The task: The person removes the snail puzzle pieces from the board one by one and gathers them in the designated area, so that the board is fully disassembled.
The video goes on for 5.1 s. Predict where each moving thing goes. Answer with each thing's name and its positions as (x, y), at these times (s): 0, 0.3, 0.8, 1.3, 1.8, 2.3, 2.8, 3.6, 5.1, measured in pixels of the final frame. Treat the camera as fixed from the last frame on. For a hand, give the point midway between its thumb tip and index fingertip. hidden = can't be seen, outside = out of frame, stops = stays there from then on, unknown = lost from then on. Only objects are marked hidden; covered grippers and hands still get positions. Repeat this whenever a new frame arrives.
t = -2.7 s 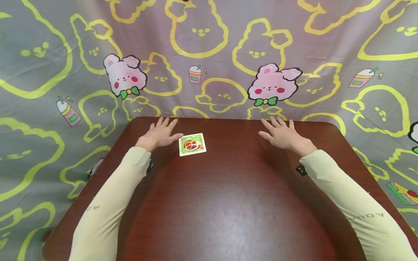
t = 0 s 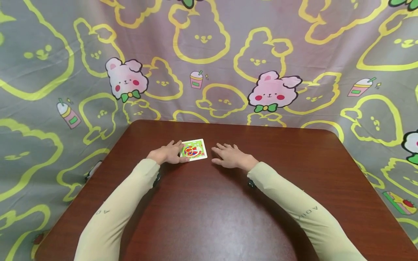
snail puzzle board: (194, 151) (195, 153) (197, 155) (200, 157) (203, 157) (208, 158) (216, 159) (226, 161) (236, 164)

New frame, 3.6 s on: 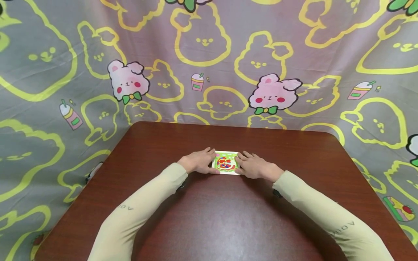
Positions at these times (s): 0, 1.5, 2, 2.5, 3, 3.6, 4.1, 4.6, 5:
snail puzzle board: (226, 162) (237, 166) stops
right hand: (235, 164) (246, 168) (241, 168) (234, 162) (229, 158) stops

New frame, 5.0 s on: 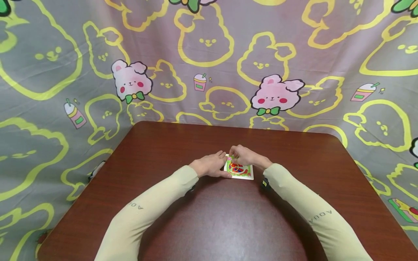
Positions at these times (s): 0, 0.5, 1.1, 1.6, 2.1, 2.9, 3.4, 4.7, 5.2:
pink and green puzzle piece: (231, 158) (231, 158) (231, 157) (234, 157) (244, 155) (259, 156) (266, 160) stops
right hand: (231, 159) (232, 158) (233, 156) (235, 155) (244, 153) (258, 154) (266, 158) (264, 156) (255, 154)

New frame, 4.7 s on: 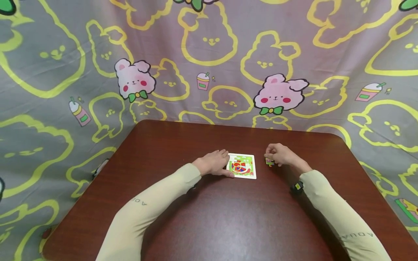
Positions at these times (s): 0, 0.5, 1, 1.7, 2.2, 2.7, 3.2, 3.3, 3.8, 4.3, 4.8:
right hand: (266, 156) (258, 154) (249, 157) (244, 161) (243, 162) (243, 162) (243, 162) (243, 162) (243, 161) stops

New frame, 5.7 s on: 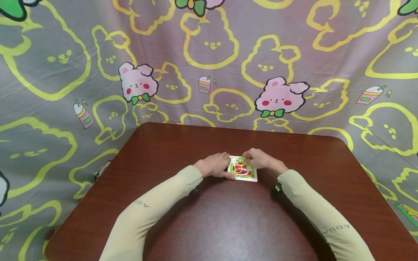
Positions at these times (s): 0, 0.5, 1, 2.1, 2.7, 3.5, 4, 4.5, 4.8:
green puzzle piece with red tab: (242, 160) (247, 158) (254, 158) (271, 160) (281, 163) (283, 165) stops
right hand: (243, 161) (248, 159) (256, 158) (274, 160) (283, 162) (284, 164) stops

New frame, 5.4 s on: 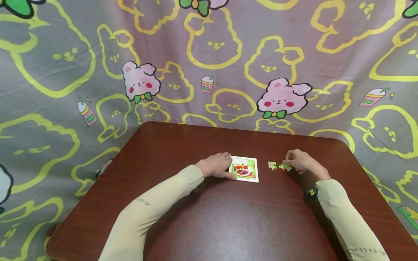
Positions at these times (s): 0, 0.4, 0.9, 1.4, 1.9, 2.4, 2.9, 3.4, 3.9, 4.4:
right hand: (285, 163) (275, 161) (265, 159) (258, 160) (253, 165) (252, 165) (252, 164) (252, 163) (252, 161) (259, 160)

